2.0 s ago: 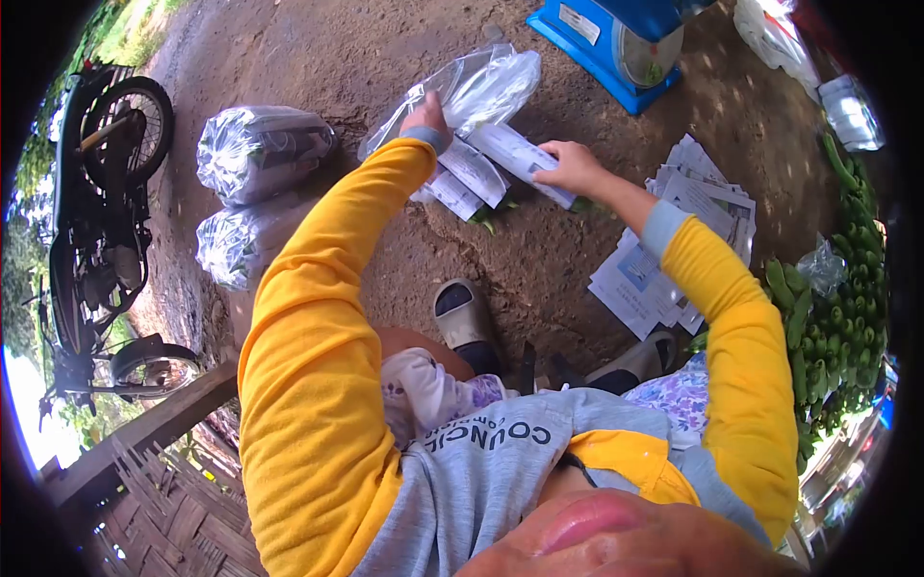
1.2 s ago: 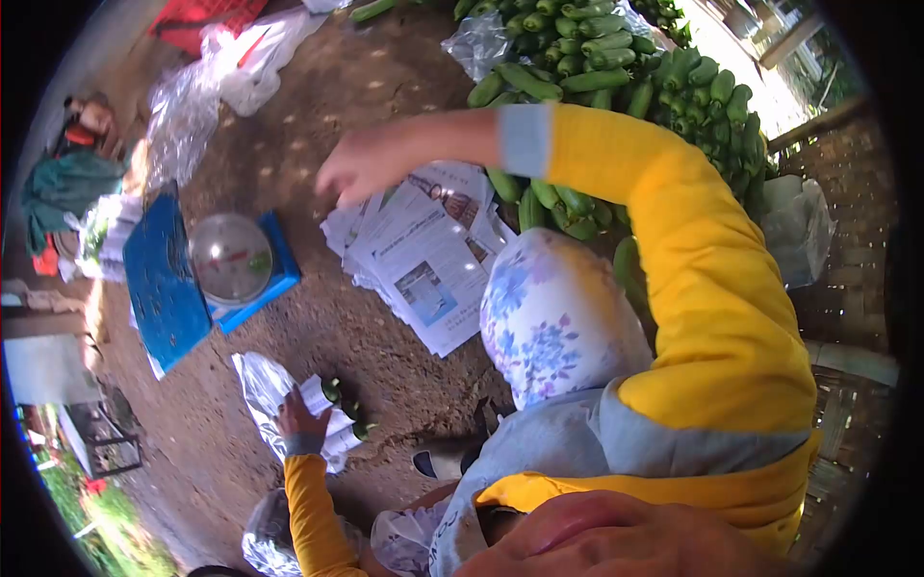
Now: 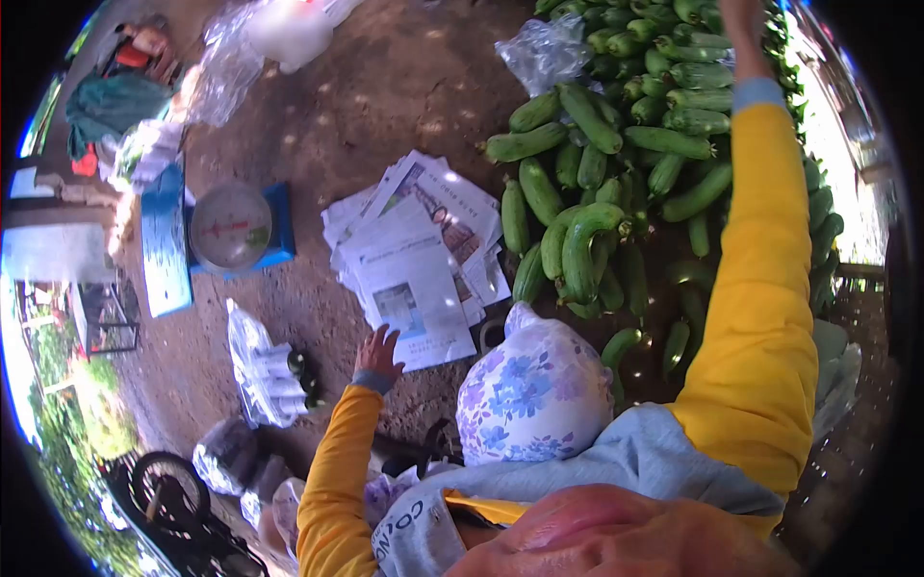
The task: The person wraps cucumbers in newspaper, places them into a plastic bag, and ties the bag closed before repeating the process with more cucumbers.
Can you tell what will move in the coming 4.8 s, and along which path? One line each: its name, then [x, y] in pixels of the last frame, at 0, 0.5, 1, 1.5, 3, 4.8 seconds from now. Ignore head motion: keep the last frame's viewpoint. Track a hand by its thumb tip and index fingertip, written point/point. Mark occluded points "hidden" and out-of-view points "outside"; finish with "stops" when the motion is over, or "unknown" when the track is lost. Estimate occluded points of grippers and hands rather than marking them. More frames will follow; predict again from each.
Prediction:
green cucumber: hidden [466, 200] [396, 319] [401, 322] [345, 332] [276, 337]
newspaper sheet with blue picture: [409, 288] [409, 288] [409, 288] [409, 294] [383, 333] [276, 337]
left hand: [401, 365]/[395, 331] [419, 373]/[413, 335] [418, 363]/[411, 331] [410, 359]/[403, 356] [346, 325]/[353, 311] [368, 330]/[343, 300]
right hand: outside [464, 131]/[451, 126] [411, 325]/[392, 303] [423, 341]/[412, 331] [354, 317]/[346, 289] [703, 92]/[714, 92]

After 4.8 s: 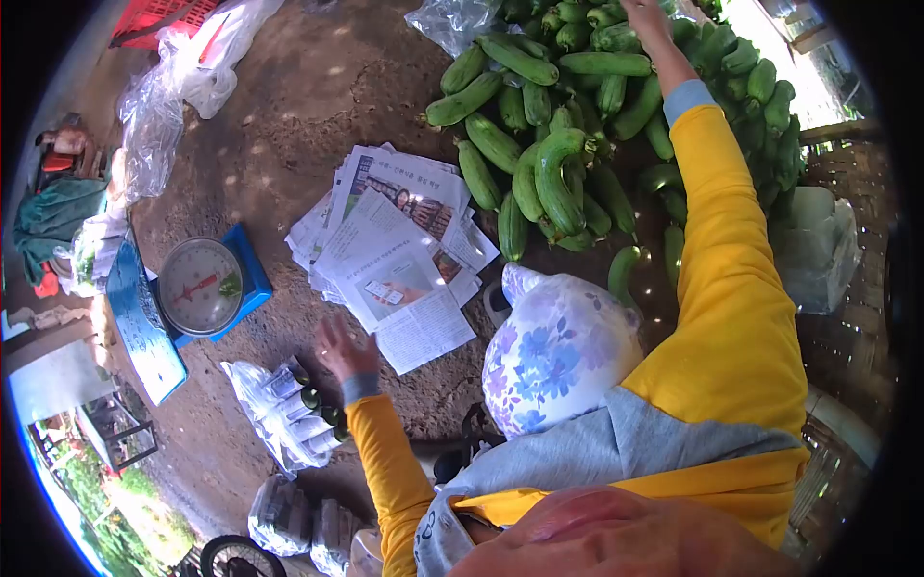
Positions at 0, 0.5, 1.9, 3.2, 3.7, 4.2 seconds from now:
green cucumber: hidden hidden [380, 266] [387, 261] [385, 281] [396, 299]
newspaper sheet with phone picture: [397, 286] [397, 286] [397, 286] [396, 262] [401, 257] [395, 262]
left hand: [371, 338]/[336, 316] [424, 360]/[406, 329] [376, 292]/[343, 295] [368, 271]/[341, 268] [377, 306]/[348, 306] [385, 318]/[383, 316]
right hand: outside outside/[627, 5] [426, 269]/[400, 246] [408, 257]/[405, 246] [415, 284]/[400, 262] [431, 311]/[411, 288]

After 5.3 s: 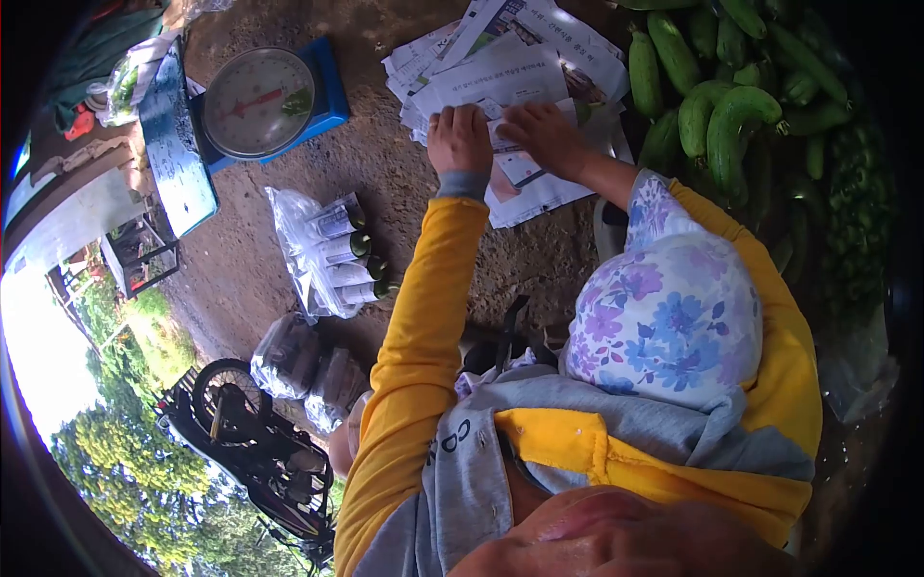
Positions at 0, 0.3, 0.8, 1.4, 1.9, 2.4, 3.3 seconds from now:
clear plastic bag: [300, 252] [300, 252] [300, 252] [300, 252] [301, 272] [290, 280] [309, 265]
green cucumber: [494, 133] [480, 147] [415, 171] [359, 214] [345, 174] [293, 206] [332, 214]
newspaper sheet with phone picture: [498, 115] [483, 134] [415, 171] [359, 215] [345, 174] [293, 206] [332, 214]
left hand: [483, 123]/[478, 128] [488, 150]/[503, 140] [424, 154]/[426, 152] [330, 201]/[335, 198] [303, 231]/[275, 239] [286, 236]/[268, 232] [433, 200]/[404, 174]
right hand: [521, 145]/[505, 132] [499, 158]/[488, 131] [454, 194]/[441, 152] [366, 225]/[393, 222] [378, 182]/[360, 153] [318, 223]/[303, 197] unknown

